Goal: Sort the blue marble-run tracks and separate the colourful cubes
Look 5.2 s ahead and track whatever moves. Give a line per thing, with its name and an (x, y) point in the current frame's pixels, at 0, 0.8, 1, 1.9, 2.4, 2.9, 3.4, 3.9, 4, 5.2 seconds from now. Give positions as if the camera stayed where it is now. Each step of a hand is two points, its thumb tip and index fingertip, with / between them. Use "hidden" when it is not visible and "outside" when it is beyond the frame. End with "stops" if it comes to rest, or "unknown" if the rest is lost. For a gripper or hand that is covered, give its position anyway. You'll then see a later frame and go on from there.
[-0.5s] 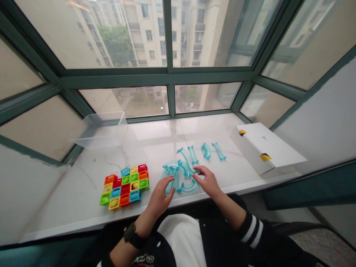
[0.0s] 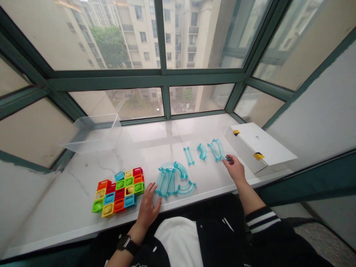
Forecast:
translucent blue straight track: (166, 182) (166, 182) (166, 182) (166, 182) (166, 182) (166, 182) (166, 182) (166, 182) (166, 182) (152, 188)
left hand: (158, 197)/(157, 186) (158, 198)/(157, 185) (158, 198)/(157, 185) (158, 198)/(158, 186) (158, 197)/(158, 186) (159, 198)/(161, 187) (160, 197)/(162, 189) (159, 197)/(161, 196) (159, 197)/(160, 197) (141, 197)/(140, 196)
right hand: (223, 159)/(226, 156) (216, 153)/(218, 152) (216, 153)/(218, 152) (216, 157)/(218, 152) (216, 157)/(219, 152) (202, 171)/(199, 167) (190, 190)/(186, 182) (185, 188)/(182, 182) (184, 187)/(181, 181) (177, 185)/(173, 180)

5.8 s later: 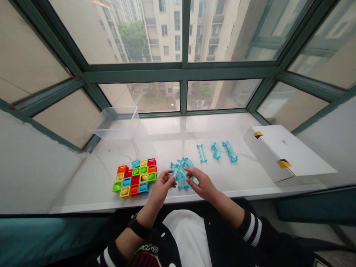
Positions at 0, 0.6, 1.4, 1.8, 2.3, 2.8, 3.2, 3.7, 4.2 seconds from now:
translucent blue straight track: (179, 170) (199, 159) (201, 152) stops
left hand: (174, 176)/(173, 172) (194, 175)/(195, 168) (208, 168)/(203, 158) (207, 168)/(202, 159) (207, 168)/(202, 158) (206, 168)/(202, 159) (207, 169)/(203, 159) (208, 168)/(199, 157) (209, 168)/(199, 157)
right hand: (189, 180)/(184, 169) (202, 171)/(199, 168) (207, 160)/(203, 156) (206, 160)/(203, 156) (206, 160)/(202, 156) (206, 160)/(203, 156) (206, 160)/(203, 156) (207, 163)/(206, 154) (207, 164)/(206, 156)

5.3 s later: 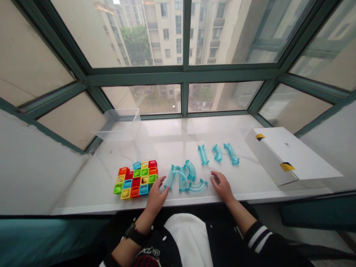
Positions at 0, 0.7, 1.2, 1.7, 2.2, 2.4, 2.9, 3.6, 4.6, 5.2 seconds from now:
translucent blue straight track: (170, 177) (172, 177) (169, 177) (169, 174) (164, 170) (170, 170) (187, 160) (198, 158) (202, 152) (202, 153)
left hand: (168, 186)/(165, 177) (172, 186)/(171, 171) (168, 183)/(167, 169) (161, 184)/(168, 168) (164, 177)/(161, 165) (167, 178)/(166, 165) (184, 166)/(183, 157) (200, 169)/(197, 159) (205, 168)/(202, 159) (205, 169)/(203, 160)
right hand: (212, 178)/(211, 173) (211, 179)/(210, 173) (211, 178)/(210, 173) (212, 178)/(210, 174) (212, 178)/(211, 173) (212, 175)/(211, 169) (185, 184)/(183, 177) (204, 174)/(200, 169) (208, 161)/(204, 156) (208, 161)/(204, 157)

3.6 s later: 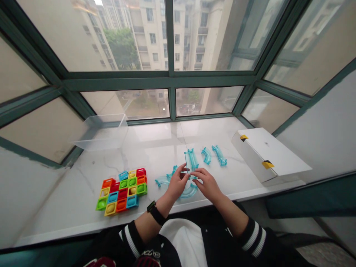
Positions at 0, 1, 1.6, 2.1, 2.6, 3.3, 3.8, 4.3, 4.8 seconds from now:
translucent blue straight track: (188, 163) (192, 157) stops
translucent blue curved track: (190, 193) (190, 193) (190, 193) (190, 193) (190, 193) (190, 193) (191, 184) (192, 186) (200, 182)
left hand: (190, 174)/(187, 164) (195, 172)/(192, 163) (196, 173)/(193, 164) (196, 173)/(193, 164) (173, 169)/(174, 167) (162, 191)/(165, 194) (175, 202)/(176, 190) (179, 197)/(183, 188) (177, 195)/(181, 186)
right hand: (194, 179)/(189, 174) (198, 164)/(194, 160) (198, 165)/(194, 161) (198, 165)/(194, 161) (199, 171)/(195, 166) (203, 184)/(197, 181) (189, 198)/(185, 194) (195, 198)/(193, 196) (209, 192)/(207, 191)

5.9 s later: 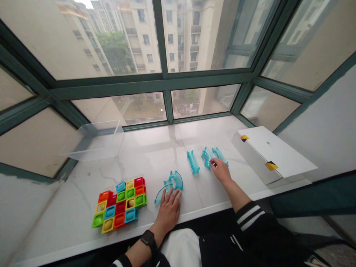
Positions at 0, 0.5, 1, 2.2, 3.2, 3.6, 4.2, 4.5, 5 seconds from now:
translucent blue curved track: (160, 191) (160, 191) (160, 191) (160, 191) (159, 187) (154, 185) (165, 192) (169, 198) (188, 174)
left hand: (178, 203)/(183, 192) (177, 204)/(183, 193) (177, 203)/(182, 193) (179, 207)/(182, 194) (161, 200)/(158, 195) (156, 197)/(154, 191) (155, 194)/(159, 191) (162, 193)/(165, 194) (172, 183)/(175, 181)
right hand: (211, 165)/(209, 163) (211, 166)/(210, 164) (211, 166)/(210, 164) (194, 195)/(190, 193) (194, 195)/(191, 193) (194, 195)/(191, 194) (187, 193)/(182, 184) (183, 198)/(177, 197) (199, 187)/(198, 187)

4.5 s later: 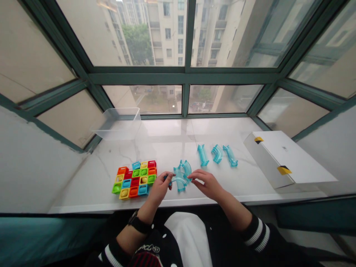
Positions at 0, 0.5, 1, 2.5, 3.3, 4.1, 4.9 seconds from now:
translucent blue curved track: (179, 179) (198, 162) (216, 154) (218, 151) stops
left hand: (173, 174)/(175, 176) (183, 166)/(185, 167) (215, 167)/(215, 160) (222, 162)/(217, 154) (222, 162)/(217, 154) (189, 161)/(190, 159) (178, 189)/(178, 182)
right hand: (192, 181)/(187, 179) (208, 175)/(206, 175) (222, 164)/(219, 163) (221, 159)/(219, 156) (221, 160)/(218, 157) (223, 167)/(221, 161) (189, 183)/(187, 173)

